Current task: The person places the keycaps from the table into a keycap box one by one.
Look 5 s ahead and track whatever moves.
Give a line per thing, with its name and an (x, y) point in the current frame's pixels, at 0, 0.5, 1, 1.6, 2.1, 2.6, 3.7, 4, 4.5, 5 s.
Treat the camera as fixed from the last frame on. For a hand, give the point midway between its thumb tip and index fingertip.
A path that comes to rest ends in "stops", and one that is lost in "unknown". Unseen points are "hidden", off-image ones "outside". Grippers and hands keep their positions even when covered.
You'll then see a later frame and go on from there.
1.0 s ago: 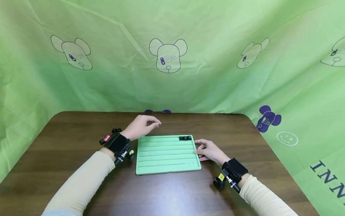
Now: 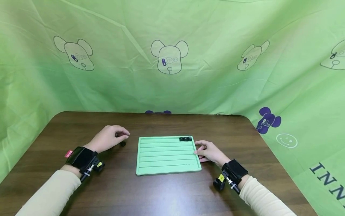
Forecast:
black keycap: (123, 144) (122, 144) (123, 143) (123, 143) (123, 138) (128, 134) (153, 132) (158, 132) (167, 130) (173, 132)
left hand: (131, 136) (127, 145) (128, 145) (128, 145) (128, 140) (132, 135) (157, 134) (162, 134) (172, 132) (178, 133)

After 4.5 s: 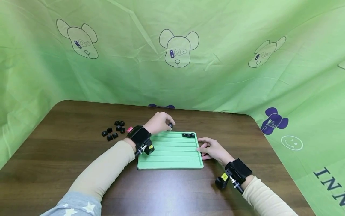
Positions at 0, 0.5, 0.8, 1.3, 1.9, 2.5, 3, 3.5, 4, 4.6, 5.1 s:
black keycap: (171, 126) (177, 128) (178, 129) (180, 134) stops
left hand: (176, 127) (182, 130) (183, 131) (184, 135) (185, 136) (185, 136) (185, 136) (187, 131) (177, 121) (147, 116) (131, 129)

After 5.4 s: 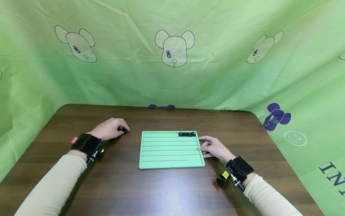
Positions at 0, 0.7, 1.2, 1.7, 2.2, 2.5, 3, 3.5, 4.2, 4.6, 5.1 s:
black keycap: (125, 130) (125, 130) (125, 128) (126, 126) (130, 127) (132, 125) (142, 125) (152, 122) (168, 125) (171, 127) (174, 130)
left hand: (128, 132) (129, 132) (130, 131) (131, 128) (133, 128) (136, 127) (146, 127) (156, 125) (173, 126) (175, 129) (179, 132)

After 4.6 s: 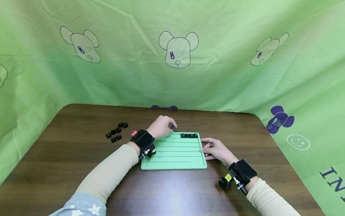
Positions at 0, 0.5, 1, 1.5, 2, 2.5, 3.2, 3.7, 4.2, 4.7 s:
black keycap: (173, 128) (176, 131) (178, 133) stops
left hand: (178, 130) (181, 134) (181, 136) (183, 137) (183, 137) (183, 135) (170, 128) (148, 126) (129, 132) (124, 139)

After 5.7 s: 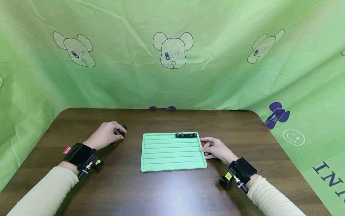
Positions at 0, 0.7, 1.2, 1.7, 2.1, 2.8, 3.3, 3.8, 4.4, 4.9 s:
black keycap: (122, 134) (135, 131) (147, 130) (160, 131) (165, 133) (172, 133) (173, 135) stops
left hand: (126, 136) (140, 132) (151, 131) (165, 132) (171, 135) (176, 135) (176, 136) (176, 136) (176, 136) (179, 132)

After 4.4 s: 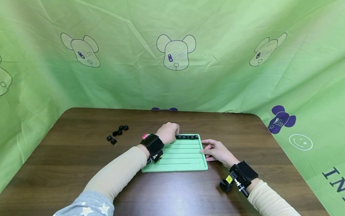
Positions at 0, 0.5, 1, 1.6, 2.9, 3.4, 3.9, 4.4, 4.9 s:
black keycap: (126, 128) (126, 128) (126, 128) (126, 128) (127, 125) (130, 124) (137, 125) (143, 127) (153, 127)
left hand: (177, 137) (181, 133) (167, 124) (137, 116) (132, 126) (134, 125) (140, 126) (147, 129) (158, 129)

